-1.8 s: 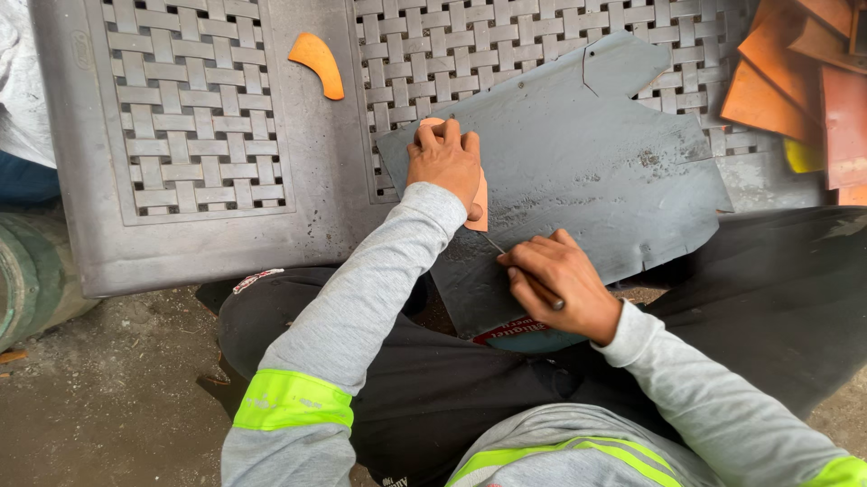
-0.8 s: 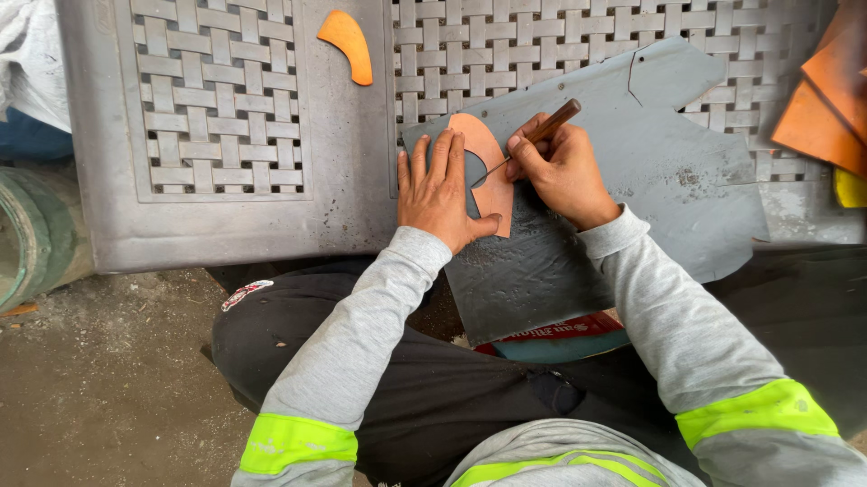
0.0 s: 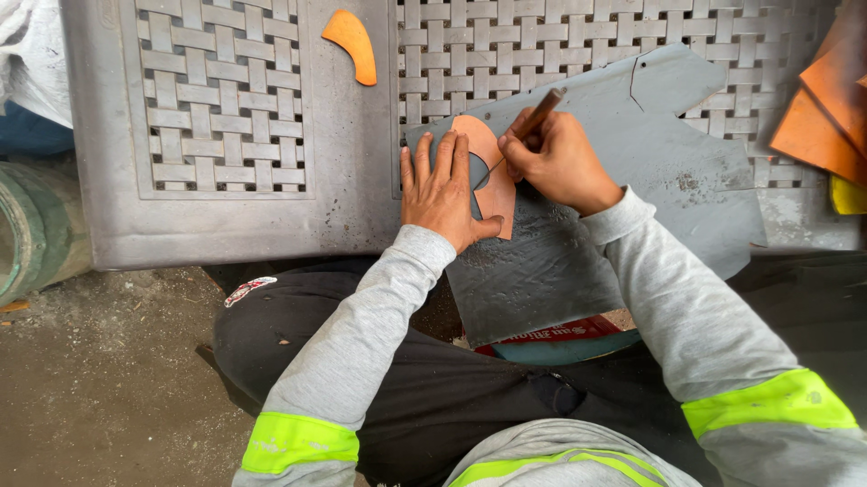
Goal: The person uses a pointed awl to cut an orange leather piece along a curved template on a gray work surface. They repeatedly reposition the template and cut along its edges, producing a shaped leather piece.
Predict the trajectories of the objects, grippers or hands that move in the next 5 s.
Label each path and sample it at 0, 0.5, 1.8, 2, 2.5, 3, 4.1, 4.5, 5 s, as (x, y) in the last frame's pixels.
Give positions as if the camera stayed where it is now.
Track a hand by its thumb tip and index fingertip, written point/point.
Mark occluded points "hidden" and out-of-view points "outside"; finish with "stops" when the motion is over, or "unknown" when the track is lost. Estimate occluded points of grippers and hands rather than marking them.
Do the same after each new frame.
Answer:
wooden-handled awl: (522, 135) (465, 123) (448, 57) (451, 59) (477, 36) (504, 129) (504, 146) (500, 150) (531, 101)
notched curved orange template: (496, 169) (498, 187) (470, 122) (469, 124) (471, 127) (474, 123) (475, 125) (475, 119) (487, 131)
left hand: (495, 232)/(458, 136) (494, 232)/(458, 138) (517, 158)/(494, 143) (517, 158)/(493, 143) (507, 176)/(496, 159) (540, 174)/(519, 132) (546, 178)/(526, 132) (553, 170)/(545, 143) (546, 178)/(527, 159)
right hand: (504, 139)/(508, 151) (463, 140)/(474, 131) (429, 66)/(448, 75) (433, 70)/(455, 74) (459, 49)/(461, 47) (499, 138)/(487, 127) (494, 163)/(482, 144) (485, 161)/(499, 155) (511, 109)/(503, 111)

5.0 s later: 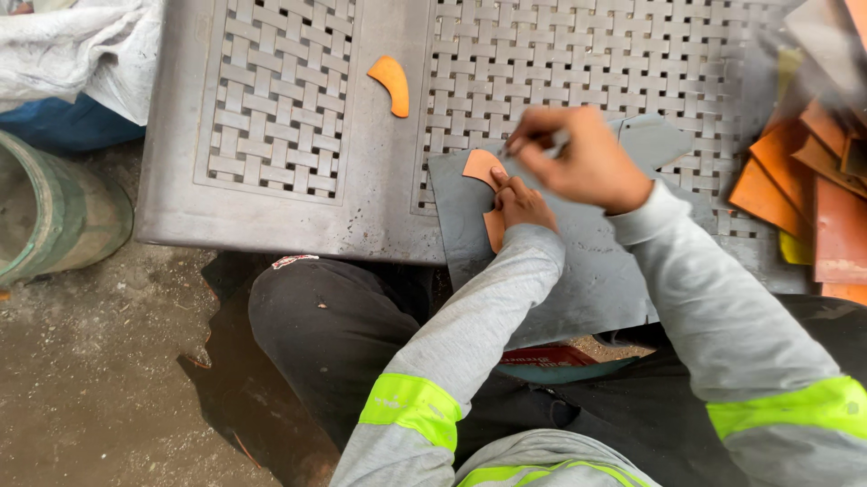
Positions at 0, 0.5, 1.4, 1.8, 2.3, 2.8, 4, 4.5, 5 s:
wooden-handled awl: (539, 143) (691, 229) (656, 227) (608, 223) (581, 225) (573, 221) stops
notched curved orange template: (486, 172) (493, 191) (472, 185) (534, 234) (548, 202) (538, 194) (528, 192) stops
left hand: (536, 217)/(520, 199) (510, 248)/(491, 216) (464, 178)/(468, 176) (504, 209)/(520, 220) (467, 181)/(488, 153) (476, 167)/(499, 143) (464, 160)/(502, 141) (484, 162)/(503, 141) (487, 163)/(503, 142)
right hand: (522, 148)/(515, 150) (683, 215)/(674, 199) (640, 226)/(635, 209) (581, 247)/(591, 225) (551, 267)/(567, 218) (535, 266)/(552, 220) stops

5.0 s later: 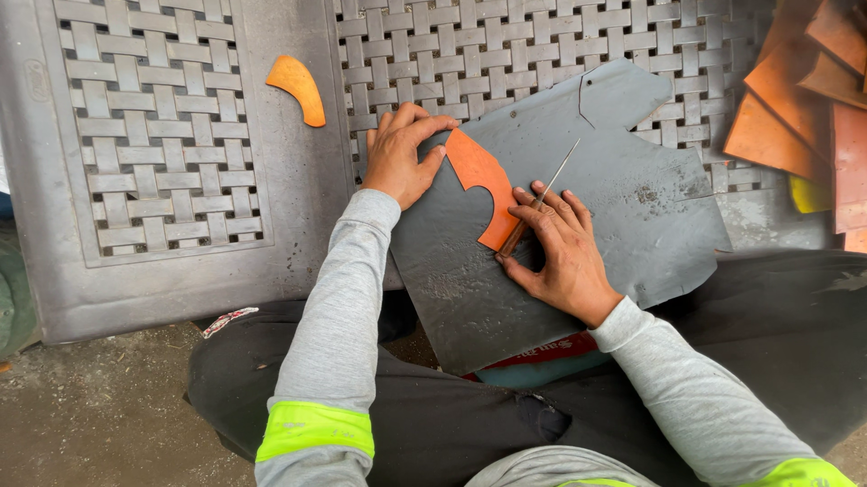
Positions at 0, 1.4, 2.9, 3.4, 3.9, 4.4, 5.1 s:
wooden-handled awl: (535, 204) (537, 203) (535, 204) (575, 180) (515, 131) (516, 134) (550, 224)
left hand: (442, 154)/(454, 127) (444, 151)/(457, 127) (482, 230)/(472, 161) (490, 249)/(472, 163) (494, 249)/(472, 162) stops
right hand: (503, 260)/(511, 208) (502, 261)/(514, 213) (504, 260)/(513, 212) (553, 179)/(556, 163) (510, 118)/(510, 120) (508, 117)/(500, 126) (542, 205)/(538, 215)

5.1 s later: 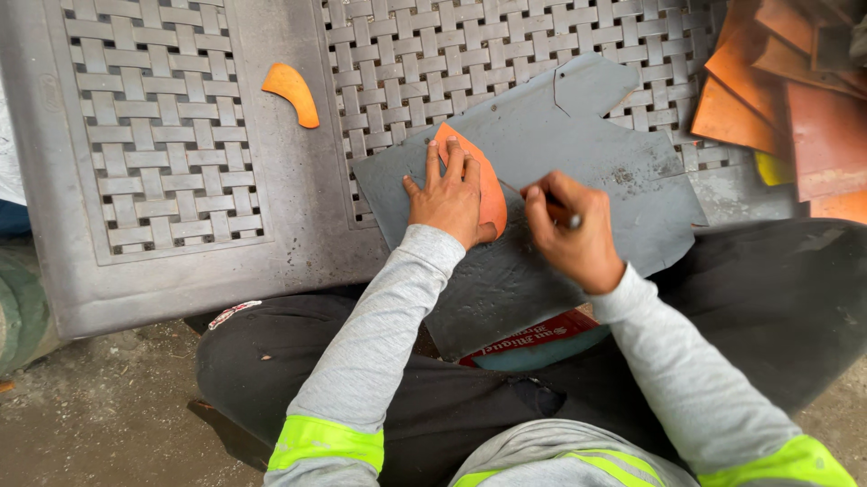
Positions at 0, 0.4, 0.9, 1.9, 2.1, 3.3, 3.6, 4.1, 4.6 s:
wooden-handled awl: (542, 204) (529, 289) (522, 294) (616, 239) (571, 165) (466, 146) (530, 131) (430, 93) (426, 93)
notched curved orange template: (488, 183) (491, 187) (497, 210) (496, 186) (490, 175) (488, 201) (484, 168) (457, 147) (462, 152)
left hand: (491, 239)/(467, 153) (493, 243)/(471, 156) (487, 232)/(478, 153) (494, 239)/(476, 153) (486, 234)/(465, 149) (488, 234)/(458, 148) (486, 233)/(458, 145) (509, 166)/(483, 135) (514, 179)/(489, 142)
right hand: (533, 186)/(530, 196) (521, 275)/(522, 283) (505, 293)/(502, 276) (597, 244)/(596, 227) (551, 173)/(551, 174) (466, 166)/(466, 155) (515, 138)/(508, 134) (420, 104)/(438, 98) (421, 115)/(438, 106)

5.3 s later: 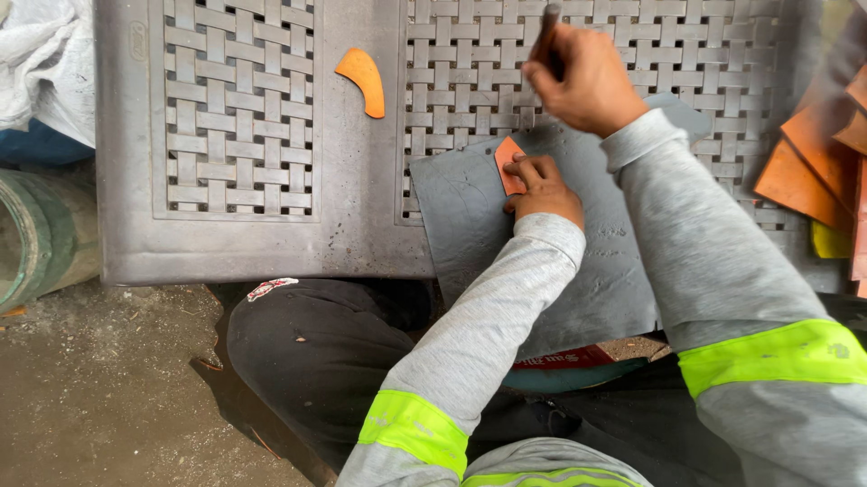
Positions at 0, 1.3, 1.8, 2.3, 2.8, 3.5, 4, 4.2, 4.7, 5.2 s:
wooden-handled awl: (540, 54) (754, 263) (726, 255) (694, 269) (672, 273) (651, 268) (617, 273) (624, 249) (616, 255) (608, 259)
notched curved orange template: (512, 168) (382, 219) (303, 300) (402, 227) (525, 207) (565, 198) (585, 256) (585, 220) (588, 206) (582, 200)
gray leather sheet: (588, 227) (588, 227) (582, 267) (564, 270) (606, 295) (606, 295) (606, 295) (606, 295) (574, 262) (581, 255)
left hand: (550, 212)/(540, 192) (372, 245)/(364, 235) (310, 341)/(297, 306) (428, 265)/(407, 254) (514, 256)/(510, 233) (566, 251)/(559, 223) (505, 207)/(500, 179) (373, 194)/(365, 174) (412, 280)/(403, 265) (490, 173)/(513, 134)
right hand: (527, 62)/(538, 60) (732, 250)/(727, 241) (712, 250)/(709, 231) (676, 270)/(682, 266) (656, 266)/(653, 254) (631, 264)/(629, 254) (595, 263)/(605, 249) (607, 224)/(610, 214) (580, 262)/(591, 234) (573, 277)/(581, 243)

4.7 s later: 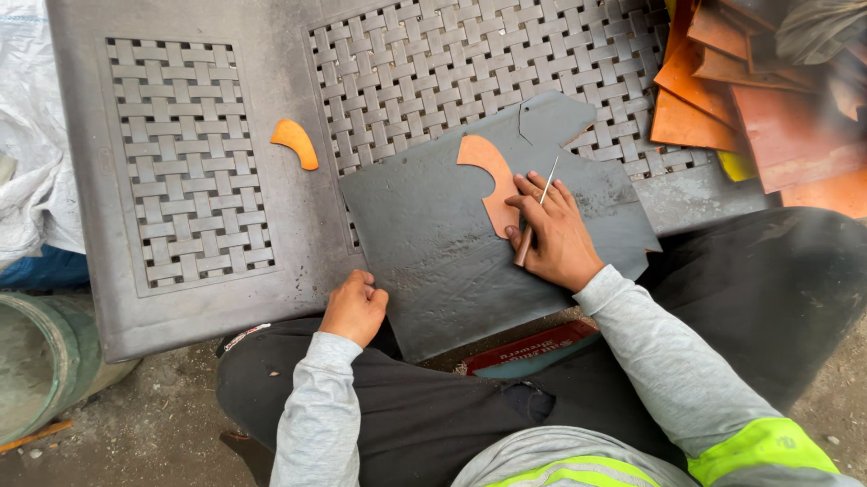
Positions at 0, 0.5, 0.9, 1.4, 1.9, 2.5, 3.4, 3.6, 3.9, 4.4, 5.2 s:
left hand: (379, 289)/(370, 279) (413, 175)/(422, 138) (422, 158)/(457, 126) (420, 161)/(457, 131) (419, 160)/(455, 134) (443, 157)/(452, 132) stops

